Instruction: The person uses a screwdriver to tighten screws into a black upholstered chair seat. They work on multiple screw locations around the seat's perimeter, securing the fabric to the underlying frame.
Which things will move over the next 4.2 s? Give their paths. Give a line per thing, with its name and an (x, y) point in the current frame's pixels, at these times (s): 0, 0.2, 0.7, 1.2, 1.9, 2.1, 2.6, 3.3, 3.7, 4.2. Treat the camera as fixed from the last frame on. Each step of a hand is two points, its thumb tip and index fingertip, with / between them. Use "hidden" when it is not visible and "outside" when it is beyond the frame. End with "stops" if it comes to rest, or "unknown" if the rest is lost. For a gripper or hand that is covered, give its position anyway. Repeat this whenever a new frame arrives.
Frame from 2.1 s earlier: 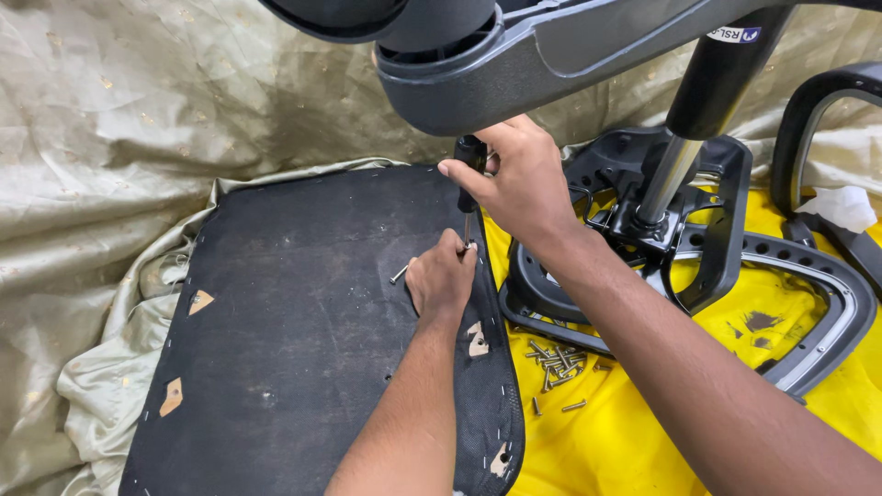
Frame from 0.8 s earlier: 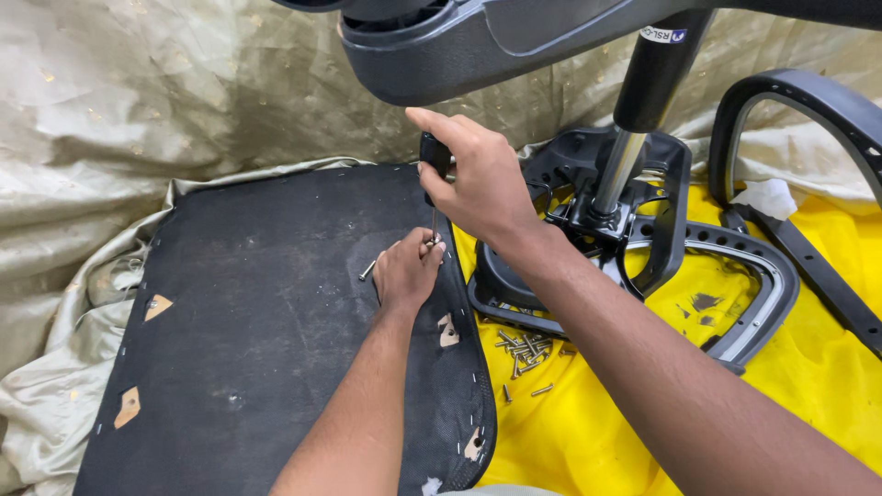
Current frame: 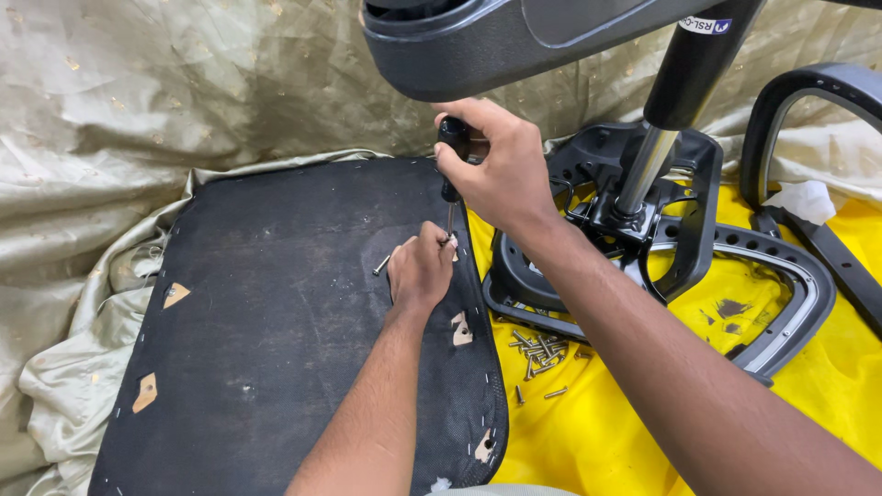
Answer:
left hand: (452, 243)/(440, 241) (453, 243)/(442, 238) (452, 245)/(447, 231) (450, 236)/(446, 232) (456, 237)/(443, 242) (458, 239)/(451, 221) (460, 238)/(455, 234) (465, 233)/(463, 222) (462, 230)/(455, 222) (465, 227)/(453, 225)
right hand: (438, 148)/(435, 106) (436, 146)/(435, 107) (448, 131)/(449, 113) (462, 127)/(453, 114) (420, 153)/(448, 115) (435, 140)/(440, 125) (431, 155)/(444, 115) (439, 142)/(444, 134) (438, 156)/(438, 128) (436, 150)/(446, 123)

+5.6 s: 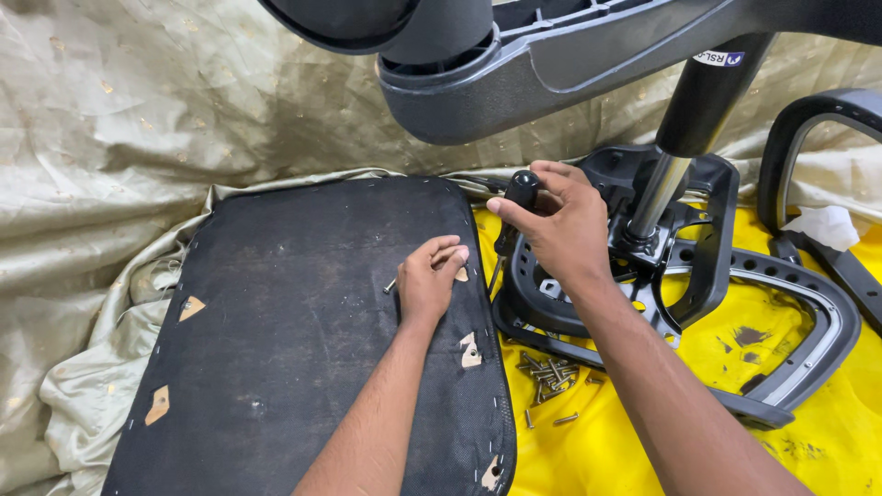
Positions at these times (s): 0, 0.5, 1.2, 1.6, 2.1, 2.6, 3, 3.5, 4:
black-handled screwdriver: (510, 227) (552, 198) (571, 208) (555, 234) (567, 257) (573, 261) (539, 250) (427, 263) (240, 278)
left hand: (463, 252)/(454, 240) (470, 263)/(458, 258) (472, 280)/(458, 273) (479, 298)/(470, 282) (529, 339)/(518, 316) (545, 353)/(534, 324) (489, 310)/(483, 301) (402, 329)/(360, 286) (261, 326)/(228, 298)
right hand: (494, 203)/(515, 180) (591, 162)/(586, 176) (559, 264)/(563, 247) (549, 276)/(547, 267) (564, 296)/(565, 286) (571, 291)/(572, 292) (555, 274)/(546, 274) (437, 266)/(454, 253) (234, 264)/(260, 235)

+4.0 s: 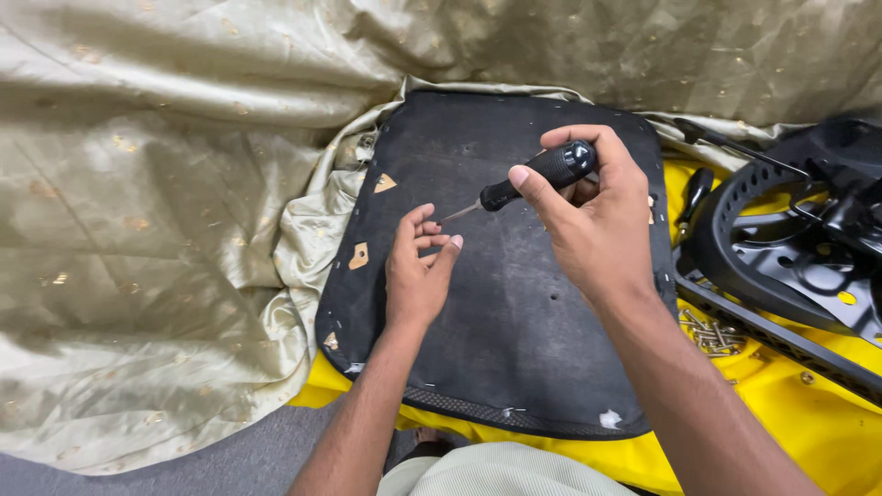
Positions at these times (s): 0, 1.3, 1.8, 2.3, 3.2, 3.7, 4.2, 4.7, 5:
black-handled screwdriver: (513, 187) (374, 126) (375, 113) (374, 116) (375, 115) (388, 115) (389, 127) (386, 129) (378, 126)
left hand: (458, 241)/(431, 207) (395, 194)/(396, 185) (401, 188)/(405, 180) (404, 188)/(409, 178) (411, 194)/(406, 188) (411, 187)/(409, 177) (424, 195)/(407, 192) (412, 179)/(412, 174) (421, 176)/(399, 180)
right hand: (516, 172)/(545, 147) (367, 112)/(373, 63) (356, 85)/(364, 41) (354, 95)/(357, 49) (356, 85)/(351, 35) (375, 67)/(379, 26) (367, 81)/(363, 70) (358, 84)/(349, 79) (359, 92)/(349, 78)

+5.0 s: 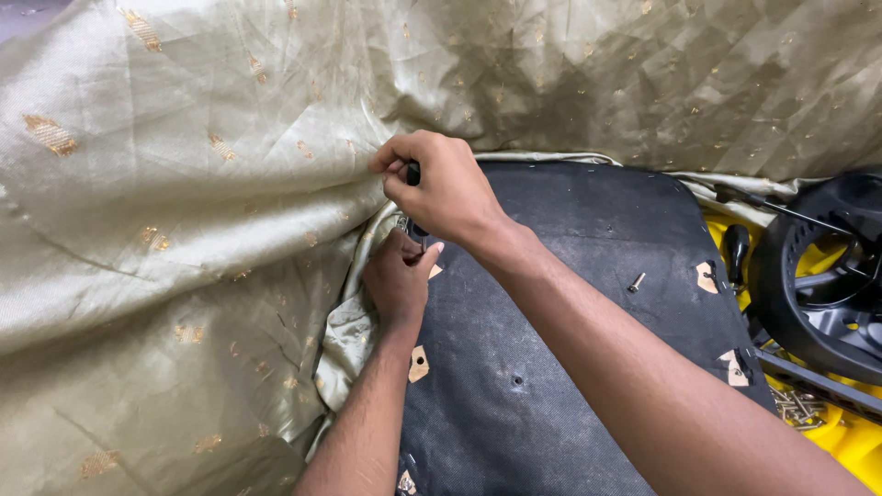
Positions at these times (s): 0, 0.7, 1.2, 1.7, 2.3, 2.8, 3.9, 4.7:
right hand: (393, 179)/(379, 162) (393, 184)/(381, 173) (387, 187)/(390, 130) (386, 164)/(386, 111) (405, 175)/(398, 138) (387, 184)/(374, 157) (386, 181)/(370, 154) (389, 188)/(383, 161)

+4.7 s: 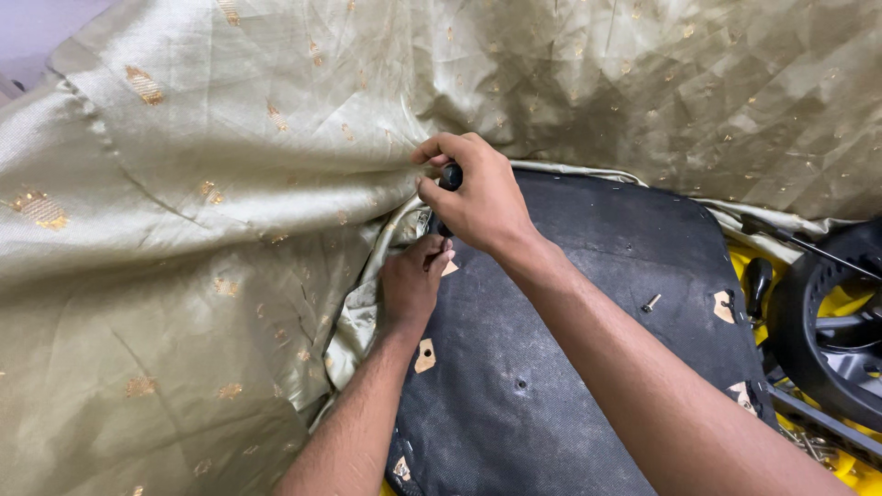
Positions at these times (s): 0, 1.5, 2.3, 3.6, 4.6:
left hand: (451, 252)/(446, 248) (446, 265)/(437, 253) (443, 259)/(450, 224) (440, 256)/(452, 241) (454, 249)/(438, 228)
right hand: (424, 184)/(422, 158) (431, 170)/(425, 148) (429, 166)/(423, 146) (419, 179)/(429, 159) (445, 173)/(434, 153)

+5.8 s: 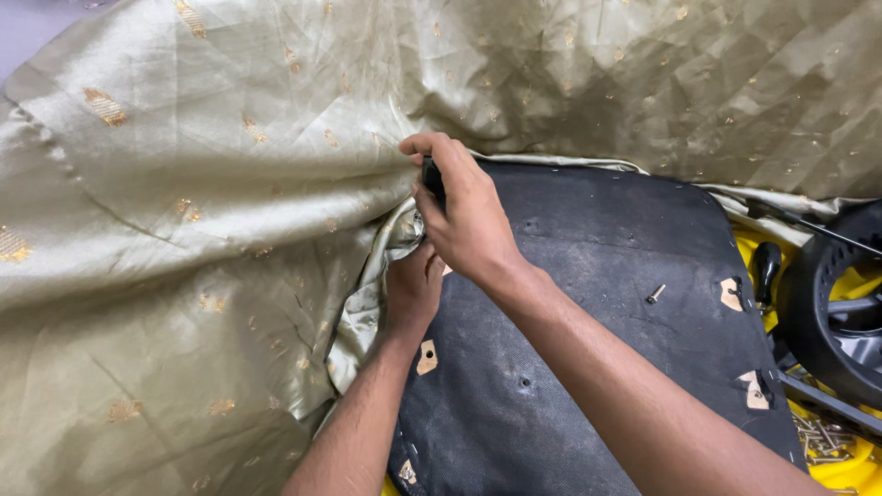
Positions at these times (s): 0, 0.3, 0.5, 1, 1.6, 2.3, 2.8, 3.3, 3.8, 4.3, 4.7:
left hand: (438, 255)/(441, 252) (453, 255)/(435, 251) (461, 247)/(441, 246) (443, 257)/(443, 257) (446, 253)/(429, 240) (461, 251)/(437, 252) (449, 246)/(446, 235) (455, 252)/(434, 245) (444, 240)/(443, 240) (463, 245)/(441, 226) (454, 208)/(459, 177)
right hand: (418, 185)/(408, 145) (416, 176)/(414, 152) (417, 175)/(413, 153) (422, 178)/(409, 152) (426, 174)/(420, 161) (428, 174)/(424, 154) (432, 175)/(431, 156) (432, 179)/(417, 148) (437, 186)/(415, 145) (436, 177)/(420, 152) (428, 165)/(418, 136)

